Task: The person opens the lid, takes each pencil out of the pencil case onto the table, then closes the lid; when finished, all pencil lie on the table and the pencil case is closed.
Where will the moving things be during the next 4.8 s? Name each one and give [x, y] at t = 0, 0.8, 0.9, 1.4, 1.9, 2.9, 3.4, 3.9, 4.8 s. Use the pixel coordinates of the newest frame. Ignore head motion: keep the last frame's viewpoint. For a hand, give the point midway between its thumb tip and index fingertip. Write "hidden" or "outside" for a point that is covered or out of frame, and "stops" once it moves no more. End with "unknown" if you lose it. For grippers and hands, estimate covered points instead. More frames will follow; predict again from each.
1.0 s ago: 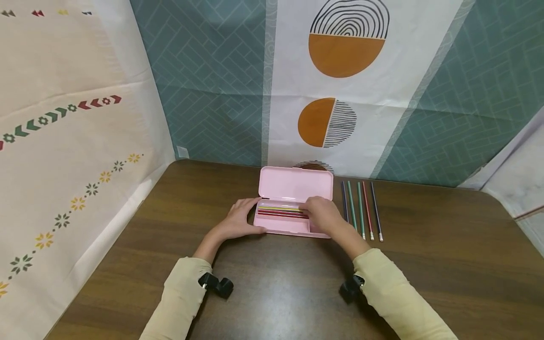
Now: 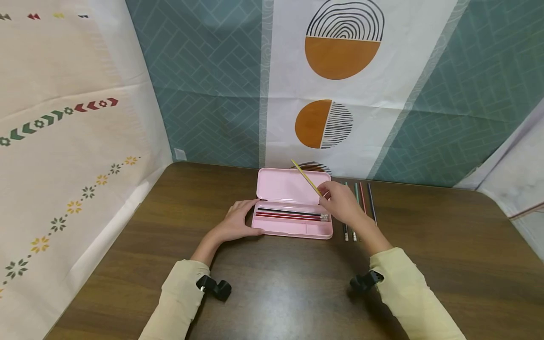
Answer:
yellow pencil: [312, 185] [363, 193] [369, 198] [381, 211] stops
black pencil: [292, 212] [292, 212] [292, 212] [292, 212] [292, 212] [292, 212] [292, 212] [290, 212] [303, 185]
right hand: [317, 195] [362, 195] [367, 198] [380, 211] [381, 212] [319, 207] [301, 212] [299, 213] [309, 197]

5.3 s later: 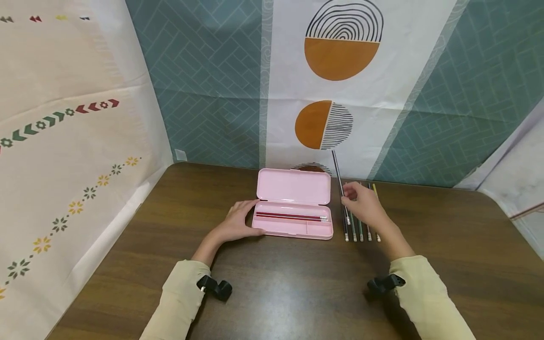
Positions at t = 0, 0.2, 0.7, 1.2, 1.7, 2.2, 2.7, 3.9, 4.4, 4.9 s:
black pencil: [341, 186] [354, 189] [385, 203] [392, 214] [390, 214] stops
red pencil: [291, 215] [291, 215] [291, 215] [291, 215] [291, 215] [291, 215] [291, 215] [291, 211] [295, 191] [327, 189]
right hand: [342, 194] [356, 196] [384, 208] [391, 217] [391, 215] [362, 202] [312, 206] [297, 217] [303, 203] [329, 193]

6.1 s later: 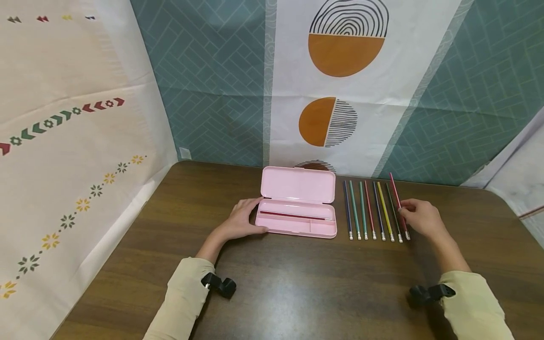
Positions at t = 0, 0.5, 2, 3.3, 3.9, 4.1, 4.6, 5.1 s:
red pencil: [400, 205] [401, 211] [404, 215] stops
red pencil: [295, 215] [295, 215] [295, 215] [294, 215] [305, 192] [324, 185] [361, 188] [393, 197]
right hand: [399, 208] [402, 212] [330, 207] [302, 216] [316, 198] [331, 192] [362, 193] [392, 202]

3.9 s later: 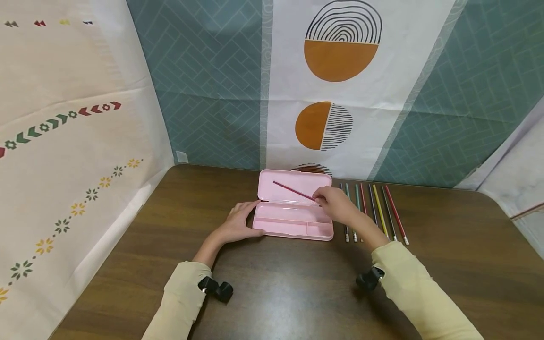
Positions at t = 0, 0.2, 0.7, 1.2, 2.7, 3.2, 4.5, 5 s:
red pencil: [302, 195] [320, 188] [357, 190] [389, 199] [406, 215] stops
right hand: [313, 201] [327, 194] [357, 195] [388, 204] [401, 209] [342, 200] [303, 222] [303, 222]

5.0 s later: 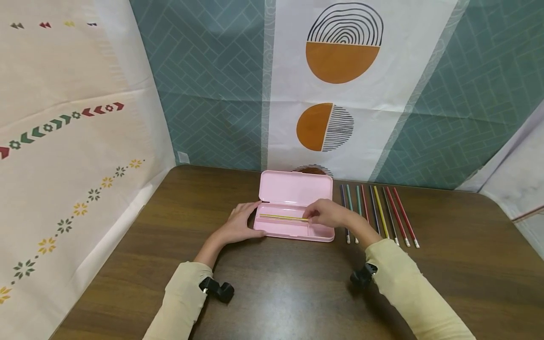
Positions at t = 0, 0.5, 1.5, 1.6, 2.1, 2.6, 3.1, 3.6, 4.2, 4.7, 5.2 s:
yellow pencil: [293, 218] [305, 198] [388, 187] [394, 190] [414, 208] [419, 217] [417, 218] [415, 204] stops
pink pencil case: [295, 207] [295, 207] [295, 207] [295, 207] [295, 207] [295, 207] [295, 207] [295, 207] [295, 207] [295, 207] [294, 219]
right hand: [304, 223] [312, 207] [380, 196] [387, 198] [413, 214] [418, 223] [417, 222] [384, 200] [333, 178] [323, 180] [298, 212]

